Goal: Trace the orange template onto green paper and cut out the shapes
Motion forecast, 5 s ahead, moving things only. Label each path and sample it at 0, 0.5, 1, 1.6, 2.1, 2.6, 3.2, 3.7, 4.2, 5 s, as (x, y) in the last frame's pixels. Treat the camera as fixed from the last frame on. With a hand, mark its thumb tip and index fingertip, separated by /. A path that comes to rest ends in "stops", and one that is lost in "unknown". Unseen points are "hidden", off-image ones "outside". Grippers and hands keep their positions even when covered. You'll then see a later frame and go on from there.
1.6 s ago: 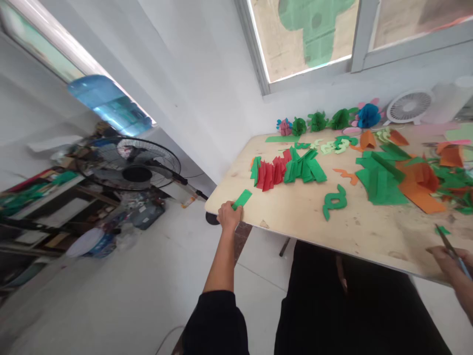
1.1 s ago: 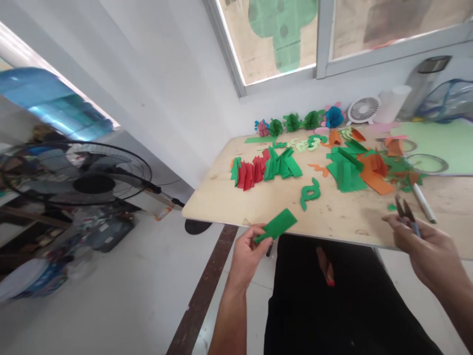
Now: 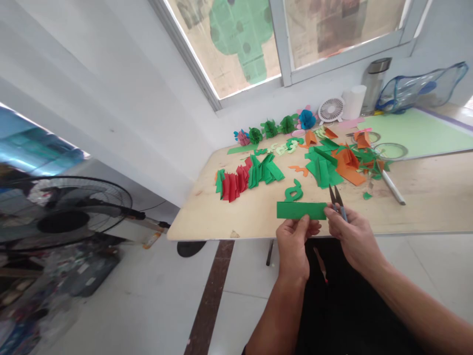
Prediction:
folded green paper strip: (302, 210) (288, 200) (287, 195) (288, 194) (288, 194) (286, 195) (285, 197) (287, 197) stops
small blue-handled snips: (338, 203) (323, 228) (316, 215) (316, 211) (316, 211) (314, 211) stops
left hand: (309, 212)/(311, 219) (299, 199)/(299, 199) (299, 194)/(299, 196) (301, 194)/(301, 195) (300, 191)/(301, 196) (297, 192)/(299, 196) (300, 195)/(303, 199) (302, 195)/(305, 199) (302, 196)/(305, 198) (304, 198)/(306, 204)
right hand: (326, 208)/(327, 214) (321, 216)/(314, 229) (314, 206)/(310, 219) (313, 203)/(310, 217) (314, 204)/(312, 218) (313, 206)/(310, 220) (312, 208)/(308, 223) (312, 207)/(310, 220) (313, 208)/(311, 223) (314, 209)/(313, 225)

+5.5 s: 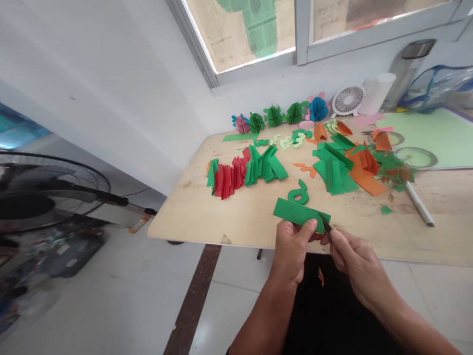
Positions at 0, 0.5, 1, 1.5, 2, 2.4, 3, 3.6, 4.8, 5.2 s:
left hand: (323, 218)/(323, 223) (318, 219)/(320, 227) (316, 220)/(316, 224) (317, 222)/(314, 226) (316, 221)/(314, 225) (316, 222)/(314, 226) (318, 224)/(317, 227) (318, 219)/(320, 224) (318, 217)/(318, 221) (317, 215)/(316, 225)

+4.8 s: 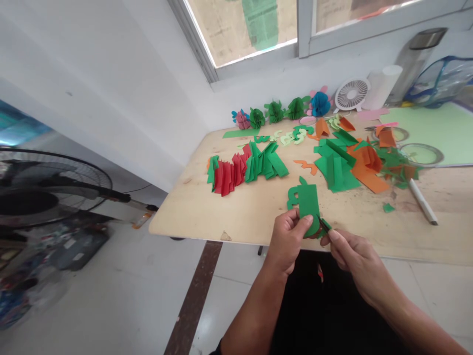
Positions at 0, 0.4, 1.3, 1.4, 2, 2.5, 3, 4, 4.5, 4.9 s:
folded green paper strip: (308, 207) (308, 206) (311, 208) (311, 208) (312, 210) (309, 210) (317, 218) (313, 222) (312, 223) (320, 227)
small blue-handled snips: (325, 227) (324, 225) (325, 225) (325, 225) (325, 227) (325, 227) (341, 218) (342, 213) (354, 250) (352, 260)
left hand: (318, 215)/(318, 219) (317, 213)/(316, 223) (320, 218)/(318, 227) (320, 218)/(318, 226) (322, 220)/(320, 229) (319, 220)/(318, 225) (326, 223)/(324, 231) (313, 220)/(314, 218) (308, 222)/(311, 222) (319, 226)/(319, 224)
right hand: (329, 229)/(323, 250) (328, 229)/(323, 248) (329, 227)/(327, 247) (329, 227)/(326, 247) (328, 228)/(325, 249) (330, 231)/(326, 253) (329, 223)/(324, 226) (332, 218)/(328, 216) (356, 245)/(351, 268) (343, 242)/(341, 269)

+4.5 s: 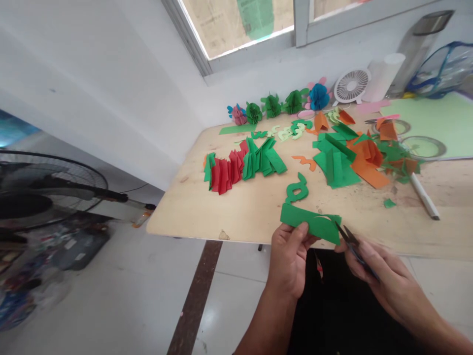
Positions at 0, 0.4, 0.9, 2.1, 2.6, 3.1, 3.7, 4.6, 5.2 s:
folded green paper strip: (311, 222) (319, 226) (318, 227) (320, 233) stops
small blue-handled snips: (355, 248) (352, 259) (348, 258) (339, 259) (338, 259) (334, 256) (335, 256) (337, 259) (324, 228)
left hand: (308, 221)/(310, 221) (318, 226)/(319, 223) (315, 227)/(316, 231) (322, 229)/(323, 241) (320, 231)/(323, 240) (319, 230)/(323, 237) (322, 231)/(324, 239) (325, 233)/(323, 243) (321, 227)/(322, 233)
right hand: (356, 244)/(351, 267) (343, 241)/(342, 267) (340, 240)/(337, 263) (331, 240)/(345, 271) (329, 242)/(342, 273) (330, 240)/(342, 273) (330, 242)/(345, 272) (330, 242)/(347, 275) (332, 240)/(345, 271)

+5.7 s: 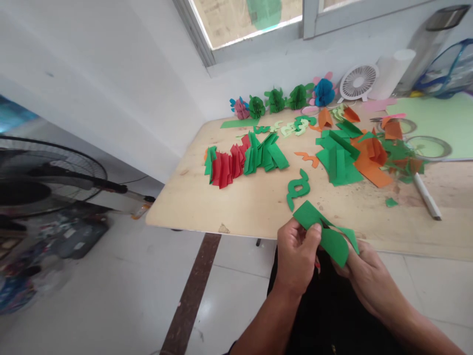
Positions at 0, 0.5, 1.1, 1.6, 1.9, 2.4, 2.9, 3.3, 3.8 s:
folded green paper strip: (323, 232) (323, 232) (327, 228) (331, 225) (333, 225) (331, 222) (330, 224) (330, 226) (330, 229)
small blue-handled snips: (327, 224) (327, 224) (329, 221) (334, 220) (337, 221) (339, 224) stops
left hand: (322, 222)/(325, 226) (323, 222)/(324, 228) (327, 218)/(330, 220) (332, 214)/(335, 219) (335, 214)/(341, 217) (333, 212)/(336, 212) (333, 214)/(334, 219) (332, 214)/(333, 222) (334, 215)/(330, 228)
right hand: (333, 235)/(343, 264) (333, 233)/(339, 258) (338, 229)/(348, 257) (344, 226)/(355, 257) (347, 226)/(360, 258) (346, 228)/(360, 263) (345, 227)/(358, 262) (345, 227)/(354, 262) (343, 229)/(352, 262)

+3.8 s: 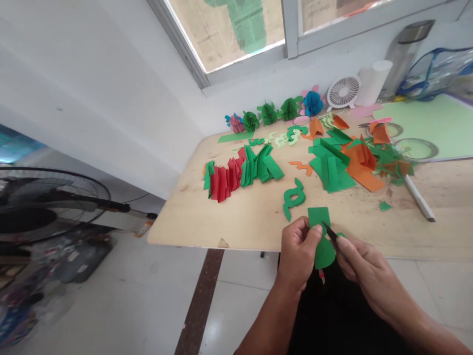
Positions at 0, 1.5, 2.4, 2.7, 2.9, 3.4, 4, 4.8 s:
folded green paper strip: (323, 238) (323, 240) (324, 243) (323, 245) (324, 247) (325, 250) (327, 253) (327, 245)
small blue-handled snips: (331, 233) (330, 233) (330, 233) (330, 233) (330, 233) (331, 233) (333, 232) (340, 226)
right hand: (337, 237)/(349, 270) (334, 235)/(348, 268) (334, 237)/(348, 268) (333, 239)/(346, 268) (333, 238)/(345, 267) (333, 237)/(347, 265) (335, 235)/(351, 265) (342, 227)/(352, 255)

